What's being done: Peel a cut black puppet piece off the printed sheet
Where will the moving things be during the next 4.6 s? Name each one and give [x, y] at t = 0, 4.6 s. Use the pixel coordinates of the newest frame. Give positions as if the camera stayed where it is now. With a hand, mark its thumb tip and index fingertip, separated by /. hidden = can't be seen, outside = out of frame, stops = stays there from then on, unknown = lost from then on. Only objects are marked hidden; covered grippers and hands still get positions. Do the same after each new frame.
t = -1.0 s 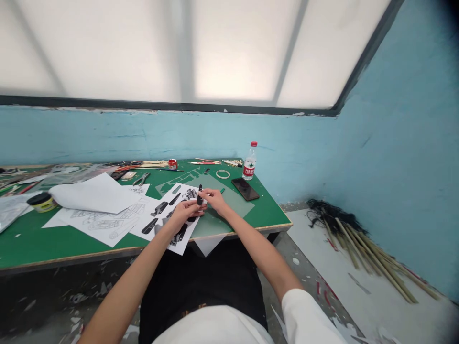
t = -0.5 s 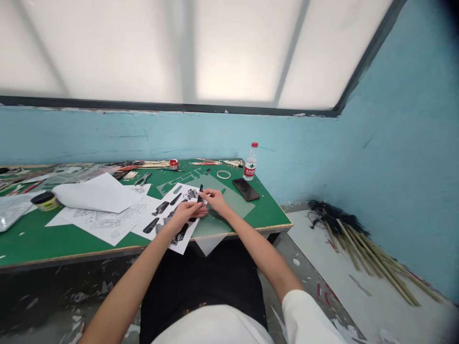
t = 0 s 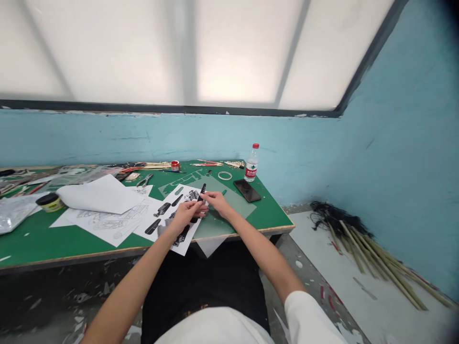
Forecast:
cut black puppet piece: [202, 194] [147, 218]
left hand: [202, 202]/[204, 203] [156, 214]/[151, 210]

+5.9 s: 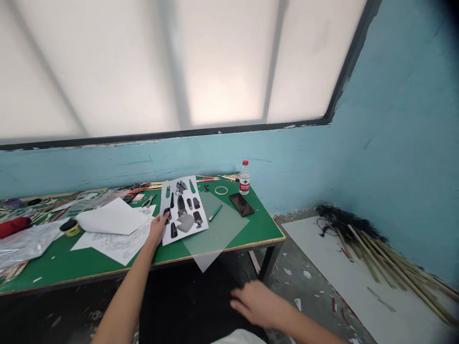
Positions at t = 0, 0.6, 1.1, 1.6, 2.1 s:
right hand: [232, 301]/[233, 296] [202, 208]/[204, 206] stops

